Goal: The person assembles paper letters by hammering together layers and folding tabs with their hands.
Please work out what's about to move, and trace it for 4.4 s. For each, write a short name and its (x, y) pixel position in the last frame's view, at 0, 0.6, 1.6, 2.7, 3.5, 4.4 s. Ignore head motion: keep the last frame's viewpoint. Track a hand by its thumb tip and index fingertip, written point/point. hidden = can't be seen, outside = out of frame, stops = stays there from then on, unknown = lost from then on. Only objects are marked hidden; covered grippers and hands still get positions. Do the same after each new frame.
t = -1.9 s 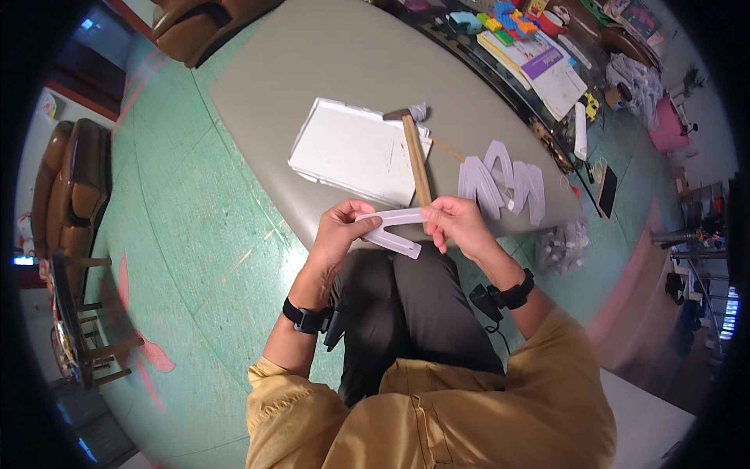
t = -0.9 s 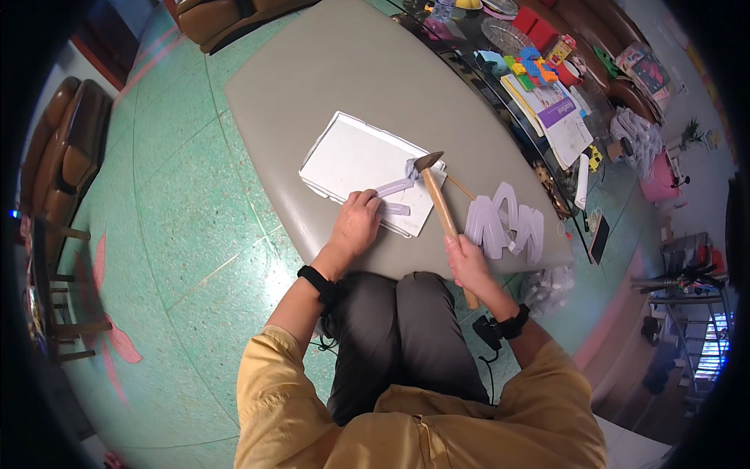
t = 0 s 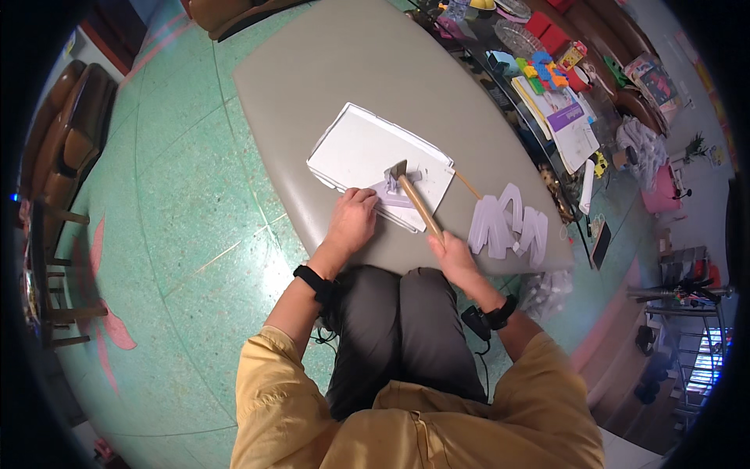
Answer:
wooden-handled hammer with wrapped head: (415, 199) (428, 190) (411, 209) (408, 203) (425, 181) (438, 195)
lavender V-shaped paper piece: (388, 197) (387, 190) (389, 182) (396, 178) (389, 183) (395, 185)
left hand: (371, 213)/(378, 196) (365, 211)/(374, 194) (364, 214)/(373, 194) (362, 215)/(373, 196) (362, 212)/(374, 193) (375, 192)/(371, 182)
right hand: (429, 238)/(440, 245) (439, 226)/(450, 234) (426, 243)/(439, 249) (423, 236)/(434, 245) (436, 215)/(445, 224) (445, 242)/(453, 246)

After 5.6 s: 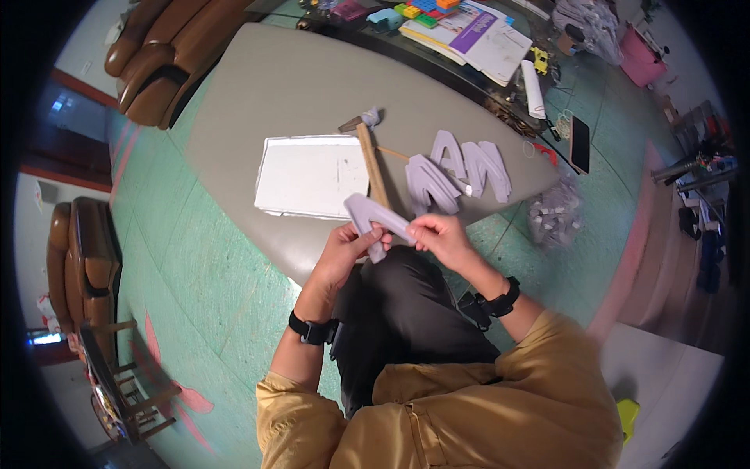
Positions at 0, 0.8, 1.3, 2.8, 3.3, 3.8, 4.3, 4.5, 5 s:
lavender V-shaped paper piece: (373, 219) (394, 236) (393, 243) (393, 244) (407, 244) (406, 245) (390, 246) (397, 243) (399, 243)
lavender V-shaped paper piece: (429, 178) (426, 181) (416, 230) hidden hidden hidden hidden hidden hidden
lavender V-shaped paper piece: hidden hidden (430, 177) (425, 223) (410, 245) (408, 245) hidden hidden hidden
lavender V-shaped paper piece: hidden hidden hidden hidden (428, 179) (427, 181) (407, 236) (403, 242) (401, 244)
left hand: (378, 230)/(387, 230) (385, 234)/(393, 227) (382, 213)/(399, 218) (374, 221)/(400, 229) (397, 227)/(409, 233) (396, 228)/(405, 234) (373, 220)/(395, 223) (375, 221)/(397, 228) (377, 223)/(393, 230)
right hand: (411, 229)/(408, 232) (441, 197)/(447, 197) (436, 236)/(436, 234) (445, 242)/(447, 240) (425, 259)/(428, 256) (447, 193)/(454, 188) (436, 252)/(435, 248) (427, 260)/(429, 257) (440, 197)/(447, 192)

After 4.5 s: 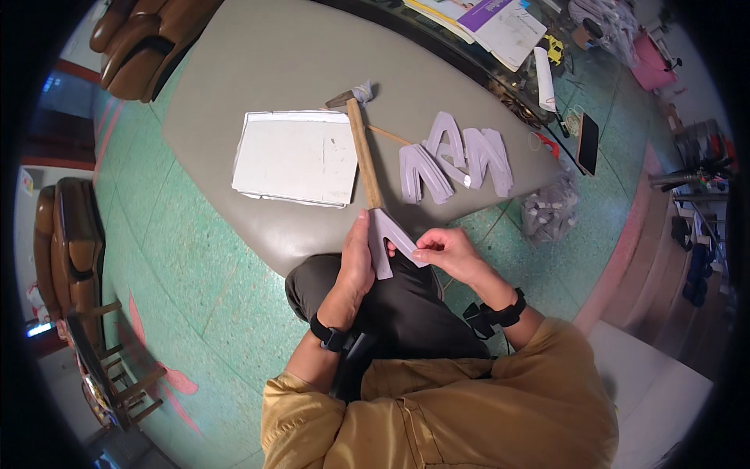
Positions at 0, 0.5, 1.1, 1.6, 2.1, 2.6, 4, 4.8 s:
wooden-handled hammer with wrapped head: (362, 148) (362, 148) (362, 148) (362, 148) (359, 149) (369, 147) (349, 131) (349, 131)
lavender V-shaped paper piece: (384, 237) (387, 238) (379, 226) (410, 168) (420, 165) stops
lavender V-shaped paper piece: (421, 169) (419, 168) (463, 142) (449, 152) (304, 169) (306, 172) (314, 172) (315, 171)
left hand: (361, 211)/(385, 219) (363, 214)/(380, 220) (363, 204)/(370, 204) (400, 155)/(394, 147) (298, 179)/(298, 179) (302, 199)/(294, 181) (311, 168)/(310, 161) (311, 166)/(309, 165)
right hand: (416, 255)/(418, 251) (433, 186)/(441, 180) (473, 164)/(477, 159) (474, 178)/(473, 169) (371, 192)/(382, 179) (382, 190)/(397, 201) (336, 171)/(321, 155) (335, 167)/(327, 149)

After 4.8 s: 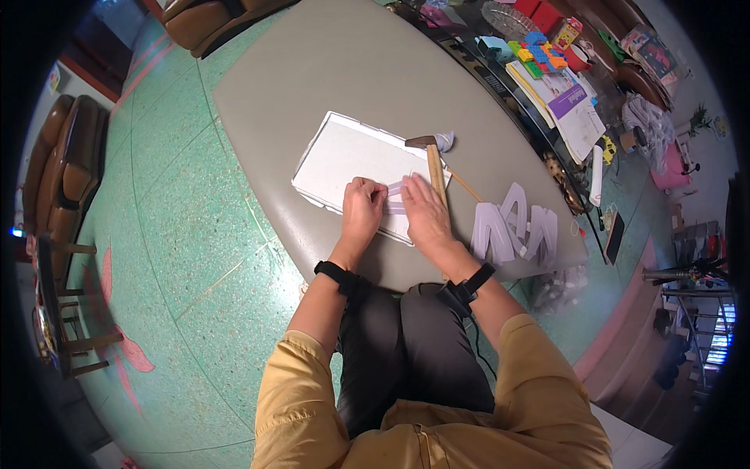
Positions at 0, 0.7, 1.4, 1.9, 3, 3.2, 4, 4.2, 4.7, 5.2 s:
wooden-handled hammer with wrapped head: (436, 172) (441, 214) (442, 194) (442, 182) (442, 182) (442, 182) (452, 195) (443, 210) (437, 221) (427, 225)
lavender V-shaped paper piece: (394, 199) (397, 199) (401, 196) (396, 210) (392, 215) (391, 216) (397, 212) (396, 210) (399, 207) (396, 213)
right hand: (410, 202)/(408, 181) (445, 242)/(453, 255) (439, 229)/(451, 222) (407, 203)/(408, 199) (406, 204)/(407, 204) (405, 205)/(406, 205) (448, 224)/(461, 222) (448, 237)/(453, 254) (443, 247)/(443, 272) (438, 249)/(442, 274)

